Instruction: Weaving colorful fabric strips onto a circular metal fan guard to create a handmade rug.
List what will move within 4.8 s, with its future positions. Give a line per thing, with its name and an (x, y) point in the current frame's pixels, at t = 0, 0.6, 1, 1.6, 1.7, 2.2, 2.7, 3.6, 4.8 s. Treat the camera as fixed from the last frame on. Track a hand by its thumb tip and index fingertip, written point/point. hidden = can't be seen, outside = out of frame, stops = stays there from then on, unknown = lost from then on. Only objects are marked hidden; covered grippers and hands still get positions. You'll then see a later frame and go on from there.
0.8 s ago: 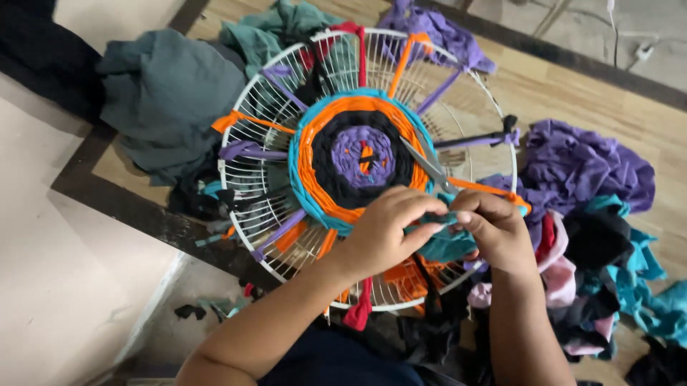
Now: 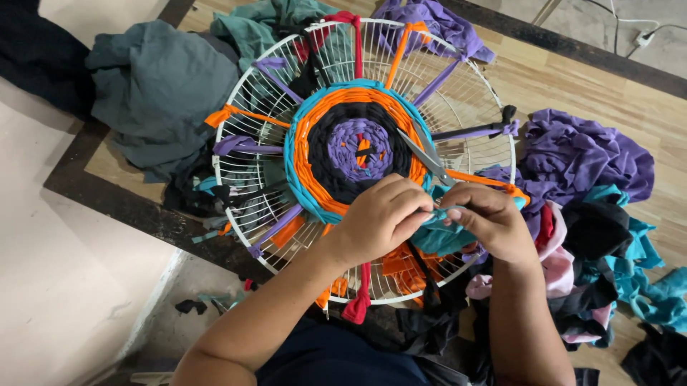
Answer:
left hand: (430, 218)/(426, 208) (423, 228)/(433, 219) (427, 217)/(424, 210) (429, 232)/(427, 227) (423, 225)/(424, 222) (432, 221)/(425, 216) (426, 209)/(425, 217) (426, 217)/(423, 209) (431, 233)/(428, 228)
right hand: (450, 214)/(448, 211) (449, 202)/(438, 211) (443, 212)/(437, 206) (460, 199)/(450, 205) (458, 202)/(453, 209) (449, 214)/(449, 209) (435, 222)/(442, 208) (451, 203)/(446, 201) (467, 197)/(463, 191)

